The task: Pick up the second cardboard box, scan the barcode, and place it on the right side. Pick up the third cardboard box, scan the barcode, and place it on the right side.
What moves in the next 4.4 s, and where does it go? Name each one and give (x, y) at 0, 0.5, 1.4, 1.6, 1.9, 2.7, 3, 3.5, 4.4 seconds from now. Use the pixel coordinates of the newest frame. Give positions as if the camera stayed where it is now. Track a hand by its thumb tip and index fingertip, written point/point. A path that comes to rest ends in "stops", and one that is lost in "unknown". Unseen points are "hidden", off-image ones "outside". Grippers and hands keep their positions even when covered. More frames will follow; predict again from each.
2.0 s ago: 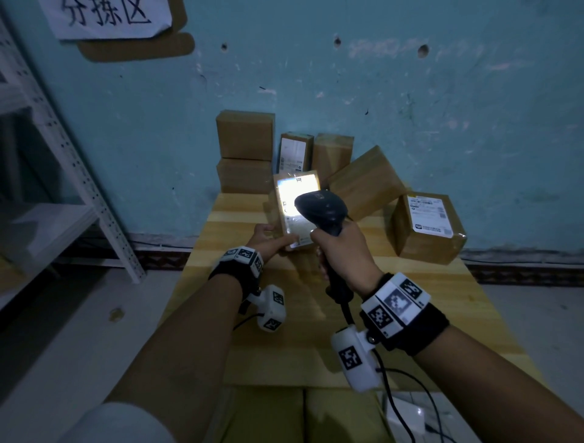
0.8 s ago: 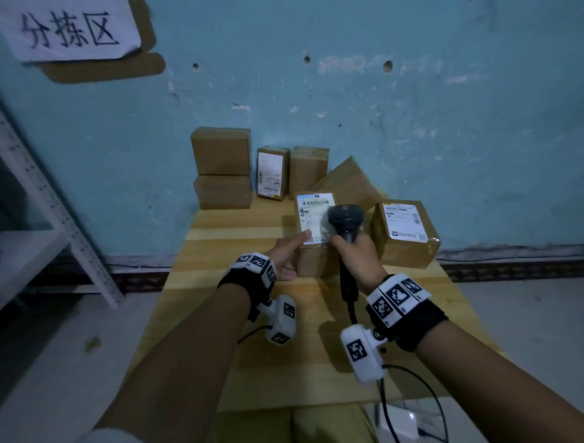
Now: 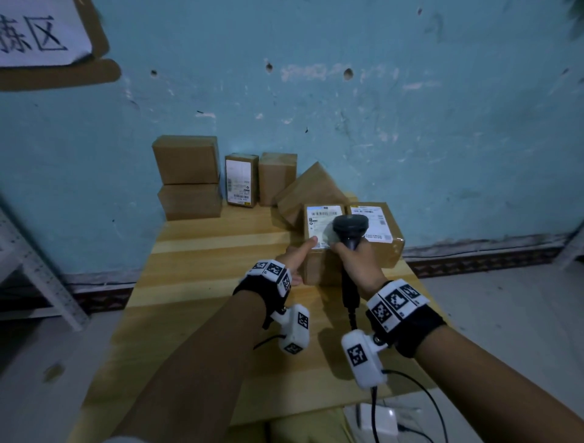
black handheld barcode scanner: (350, 241) (366, 226) (362, 187) (359, 187) (355, 185) (340, 178) (332, 183) (322, 188) (364, 204)
large cardboard box with yellow-corner label: (308, 191) (308, 191) (308, 191) (308, 189) (306, 184) (268, 173) (259, 192) (255, 200) (304, 207)
left hand: (315, 236)/(299, 250) (284, 222)/(274, 242) (280, 184)/(272, 195) (285, 183)/(272, 188) (286, 182)/(271, 183) (266, 184)/(244, 167) (233, 177)/(227, 185) (234, 201)/(215, 187) (270, 190)/(267, 188)
right hand: (331, 247)/(332, 251) (346, 225)/(350, 231) (346, 182)/(349, 187) (342, 183)/(345, 189) (340, 184)/(341, 187) (321, 176)/(318, 176) (314, 174)/(313, 179) (296, 178)/(288, 180) (339, 200)/(334, 200)

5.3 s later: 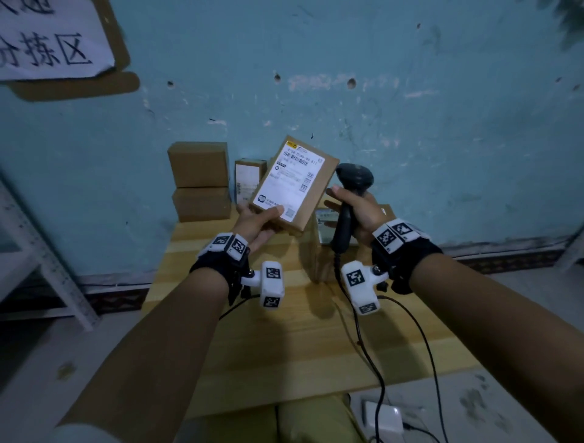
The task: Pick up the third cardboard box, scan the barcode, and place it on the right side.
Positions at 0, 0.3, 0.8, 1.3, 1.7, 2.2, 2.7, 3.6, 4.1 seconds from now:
black handheld barcode scanner: (349, 199) (348, 199) (327, 201) (296, 220) (275, 232) (265, 240) (261, 241) (265, 237) (269, 240)
large cardboard box with yellow-corner label: (294, 184) (302, 191) (282, 210) (244, 230) (239, 234) (236, 231) stops
left hand: (283, 213)/(271, 202) (286, 209)/(273, 215) (281, 234)/(259, 211) (242, 249)/(232, 238) (241, 253)/(231, 243) (245, 250)/(222, 239) (242, 250)/(217, 239) stops
right hand: (329, 190)/(329, 187) (324, 192)/(325, 185) (303, 202)/(308, 189) (278, 215)/(283, 212) (258, 230)/(263, 238) (248, 240)/(251, 246) (243, 244)/(247, 249) (248, 242)/(252, 248) (251, 242)/(254, 246)

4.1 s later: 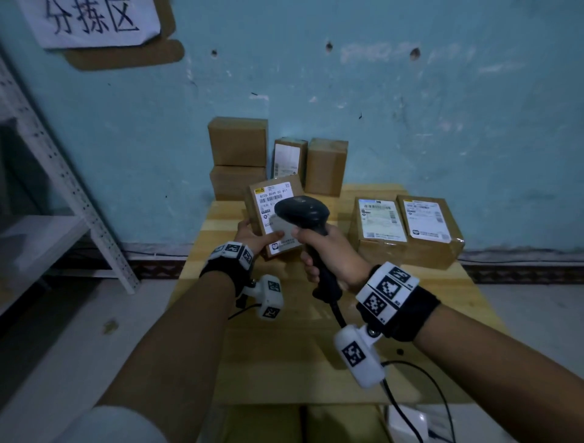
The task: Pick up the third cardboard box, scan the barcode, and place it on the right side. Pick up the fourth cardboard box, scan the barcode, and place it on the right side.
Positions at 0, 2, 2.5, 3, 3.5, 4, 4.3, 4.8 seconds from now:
black handheld barcode scanner: (310, 231) (507, 190) (499, 205) (492, 214) (484, 218) (481, 218) (482, 217) (483, 190)
cardboard box with blue-marked label: (380, 229) (380, 229) (380, 229) (380, 229) (380, 229) (407, 235) (397, 230) (372, 225)
large cardboard box with yellow-corner label: (275, 214) (434, 169) (436, 183) (433, 197) stops
left hand: (280, 234)/(250, 222) (444, 149)/(435, 181) (432, 171)/(412, 189) (422, 180)/(408, 192) (395, 204)/(384, 180) (396, 242)/(384, 205) (399, 237)/(383, 202) (349, 196)/(316, 168)
right hand: (291, 231)/(294, 236) (484, 186)/(481, 179) (479, 202)/(473, 196) (468, 210)/(466, 207) (463, 212)/(460, 207) (462, 211)/(458, 206) (460, 211)/(457, 208) (464, 188)/(485, 174)

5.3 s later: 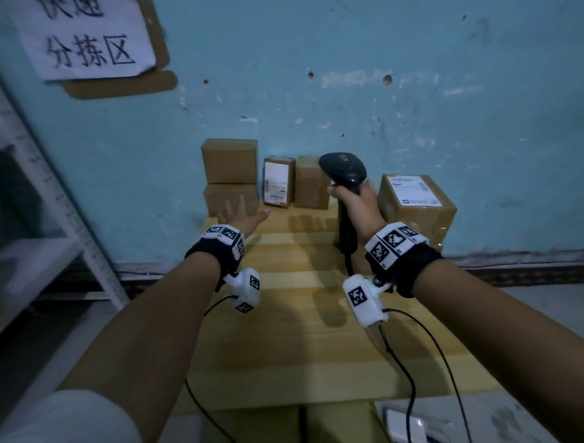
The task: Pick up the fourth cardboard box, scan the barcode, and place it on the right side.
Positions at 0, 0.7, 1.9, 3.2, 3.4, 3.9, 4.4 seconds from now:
black handheld barcode scanner: (345, 189) (303, 164) (291, 154) (310, 189) (310, 202) (309, 217) (311, 218)
small narrow cardboard box with white label: (278, 182) (278, 182) (280, 181) (286, 217) (285, 229) (282, 235) (284, 239)
left hand: (269, 212)/(240, 198) (246, 182)/(249, 183) (278, 171)/(272, 160) (292, 205)/(278, 204) (288, 219)/(278, 213) (281, 233)/(262, 194) (279, 225)/(275, 206)
right hand: (323, 186)/(334, 182) (287, 156)/(290, 162) (280, 151)/(280, 158) (290, 187)/(294, 191) (296, 201)/(298, 202) (295, 213)/(295, 216) (296, 216)/(297, 218)

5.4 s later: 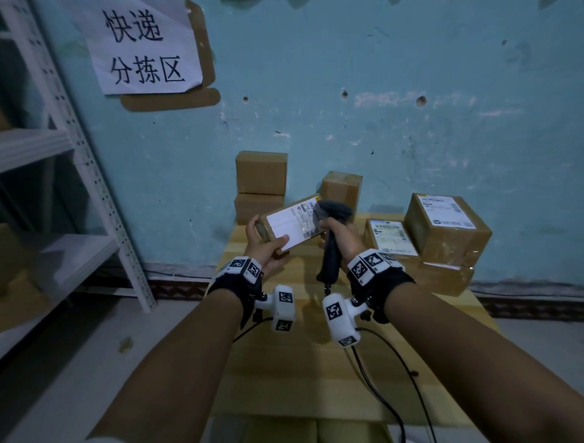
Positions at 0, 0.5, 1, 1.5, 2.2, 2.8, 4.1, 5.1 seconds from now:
black handheld barcode scanner: (332, 233) (335, 231) (333, 239) (319, 254) stops
small narrow cardboard box with white label: (292, 224) (301, 237) (300, 248) (294, 250) (294, 248) (294, 247) (295, 247) (272, 235)
left hand: (288, 243)/(261, 222) (297, 258)/(275, 247) (300, 273)/(286, 249) (292, 271)/(275, 248) (294, 270)/(276, 247) (293, 271)/(275, 247) (296, 271)/(276, 247) (256, 238)/(254, 218)
right hand: (317, 226)/(318, 228) (320, 228)/(318, 223) (320, 234)/(317, 234) (305, 253)/(309, 261) (302, 261)/(309, 268) (302, 258)/(308, 263) (302, 265)/(310, 269) (309, 275)/(313, 264)

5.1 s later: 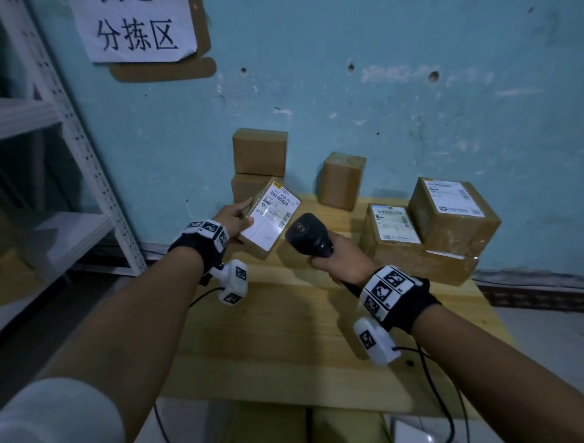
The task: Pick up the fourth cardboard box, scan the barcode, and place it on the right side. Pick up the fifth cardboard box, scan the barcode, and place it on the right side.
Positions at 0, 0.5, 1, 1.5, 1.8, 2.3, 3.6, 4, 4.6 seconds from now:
black handheld barcode scanner: (315, 242) (314, 245) (314, 251) (321, 240) (344, 220) (422, 219) (427, 218) (432, 211) (378, 202)
small narrow cardboard box with white label: (268, 217) (264, 220) (265, 225) (261, 220) (311, 199) (396, 203) (409, 209) (417, 212) (417, 212)
left hand: (251, 220)/(250, 199) (248, 221)/(247, 202) (248, 229)/(249, 211) (251, 222)/(252, 219) (299, 197)/(301, 204) (371, 200)/(373, 215) (386, 207)/(382, 209) (384, 209)/(382, 209) (329, 200)/(331, 203)
right hand: (305, 261)/(310, 250) (310, 268)/(316, 261) (312, 275)/(317, 266) (312, 256)/(315, 253) (328, 218)/(326, 213) (401, 214)/(405, 204) (405, 216)/(409, 207) (414, 210)/(415, 203) (359, 201)/(362, 196)

